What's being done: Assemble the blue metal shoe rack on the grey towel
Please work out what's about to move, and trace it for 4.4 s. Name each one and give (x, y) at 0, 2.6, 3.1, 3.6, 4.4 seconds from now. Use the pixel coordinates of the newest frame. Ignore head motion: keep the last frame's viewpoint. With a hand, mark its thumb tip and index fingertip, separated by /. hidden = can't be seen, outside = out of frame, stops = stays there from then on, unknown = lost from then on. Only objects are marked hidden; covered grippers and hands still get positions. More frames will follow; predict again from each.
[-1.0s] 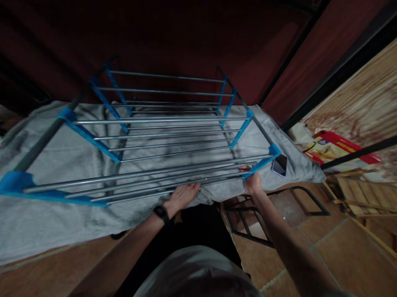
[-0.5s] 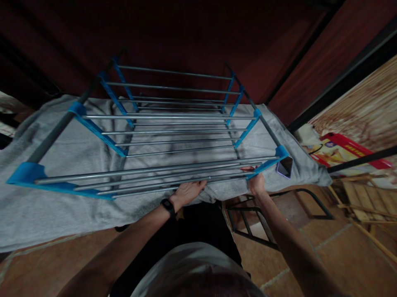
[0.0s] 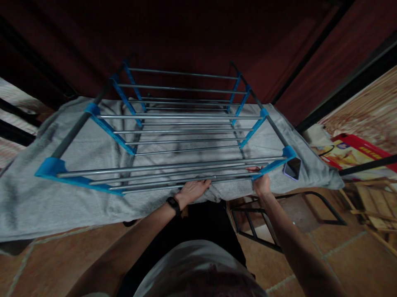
blue metal shoe rack: (183, 134) (188, 134) (188, 134) (192, 134) (193, 131)
right hand: (264, 166)/(253, 170) (265, 166)/(257, 167) (286, 162)/(276, 162) (292, 155)/(272, 156) (293, 154)/(273, 158)

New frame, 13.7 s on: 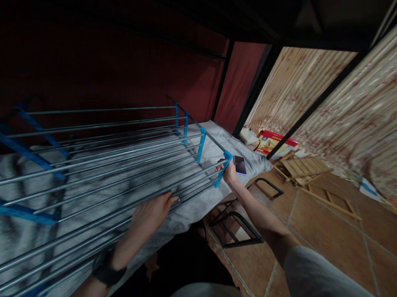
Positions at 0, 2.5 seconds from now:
blue metal shoe rack: (133, 165) (94, 183)
left hand: (175, 198)/(171, 202) outside
right hand: (228, 154)/(224, 167) (154, 140)/(152, 142)

